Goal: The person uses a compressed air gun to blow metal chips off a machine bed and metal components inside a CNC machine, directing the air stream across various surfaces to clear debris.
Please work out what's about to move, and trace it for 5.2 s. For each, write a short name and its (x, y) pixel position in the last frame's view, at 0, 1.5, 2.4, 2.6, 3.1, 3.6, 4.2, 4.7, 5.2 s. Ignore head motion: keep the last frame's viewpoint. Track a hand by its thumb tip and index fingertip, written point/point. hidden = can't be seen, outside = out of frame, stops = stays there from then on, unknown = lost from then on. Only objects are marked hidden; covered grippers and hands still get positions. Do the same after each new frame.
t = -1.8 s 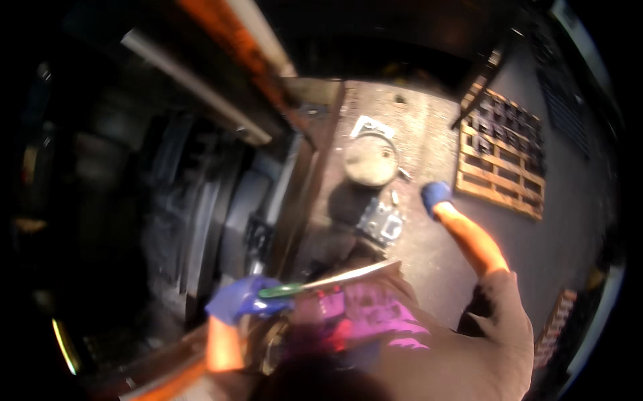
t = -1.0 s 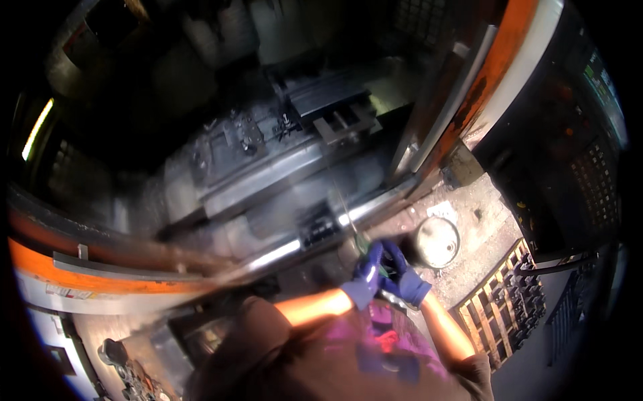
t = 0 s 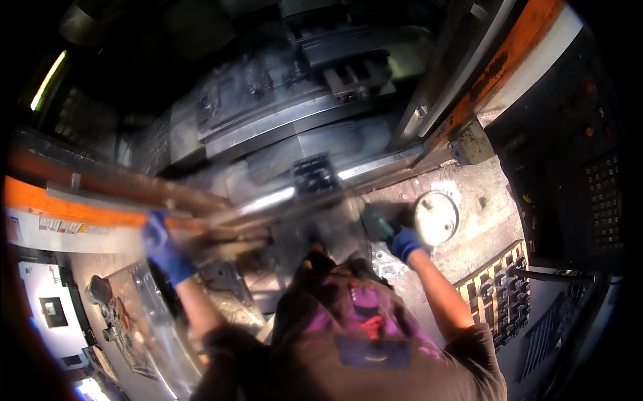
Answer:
green air gun with long metal nozzle: (382, 224) (345, 216) (364, 205) (366, 201) (365, 207) (353, 195) (351, 178) (334, 190) (337, 191)
left hand: (151, 216)/(160, 212) (61, 157)/(61, 161) stops
right hand: (383, 234)/(386, 226) (343, 231)/(350, 219) (365, 217)/(367, 209) (375, 211)/(371, 211) (373, 221)/(374, 214) (357, 209)/(359, 204) (357, 193)/(358, 189) (341, 205)/(345, 206) (346, 207)/(346, 202)

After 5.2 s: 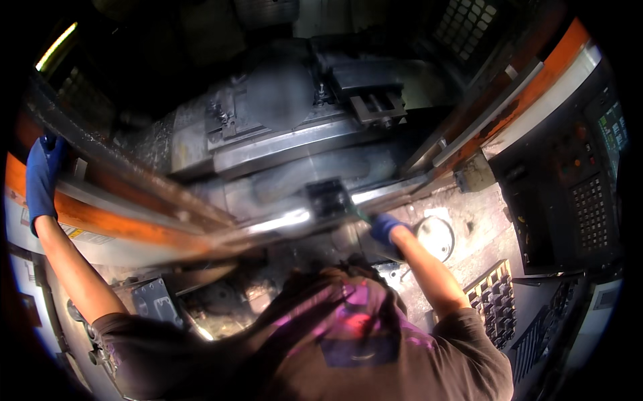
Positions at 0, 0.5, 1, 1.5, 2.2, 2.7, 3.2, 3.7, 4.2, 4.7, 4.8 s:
green air gun with long metal nozzle: (363, 215) (380, 218) (360, 210) (349, 206) (347, 204) (343, 201) (340, 194) (340, 181) (338, 172) stops
left hand: (58, 136)/(56, 143) (56, 137)/(54, 144) (57, 140)/(55, 145) (56, 140)/(54, 146) (55, 141)/(52, 146) (56, 148)/(53, 159) (55, 156)/(53, 155) (53, 167)/(50, 171) (51, 171)/(49, 180) (52, 167)/(52, 184) (53, 167)/(53, 184)
right hand: (372, 229)/(370, 225) (389, 232)/(387, 228) (367, 221)/(367, 219) (357, 221)/(359, 221) (349, 218)/(350, 218) (349, 218)/(349, 218) (348, 208)/(349, 206) (351, 192)/(352, 190) (351, 185)/(353, 179) (352, 175)/(354, 174) (352, 176)/(354, 175)

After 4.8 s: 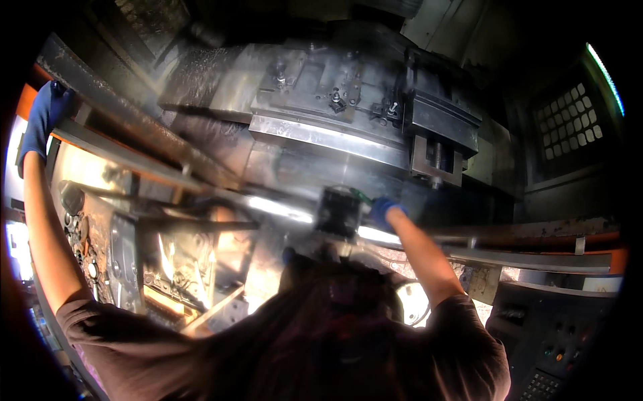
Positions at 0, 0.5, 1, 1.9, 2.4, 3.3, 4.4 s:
green air gun with long metal nozzle: (363, 196) (359, 194) (364, 194) (366, 206) (364, 210) (361, 209) (406, 275)
left hand: (69, 89)/(67, 103) (71, 91)/(68, 103) (70, 87)/(67, 97) (68, 90)/(65, 94) (69, 86)/(66, 89) (68, 88)/(64, 92) (68, 90)/(66, 95)
right hand: (370, 213)/(374, 213) (367, 212)/(371, 212) (371, 210)/(374, 214) (372, 223)/(375, 226) (371, 225)/(373, 229) (370, 226)/(374, 228) (405, 287)/(401, 277)

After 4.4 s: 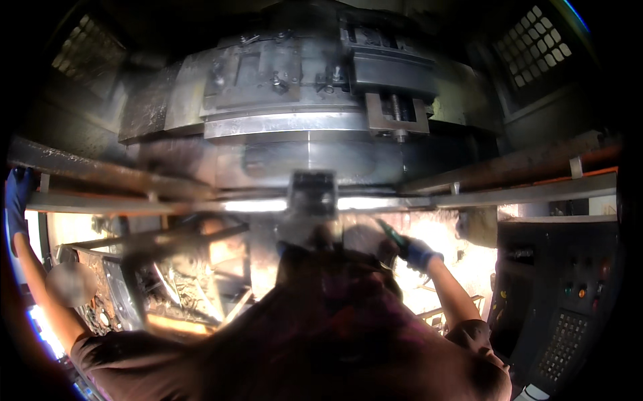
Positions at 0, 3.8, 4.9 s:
green air gun with long metal nozzle: (396, 238) (386, 236) (378, 225)

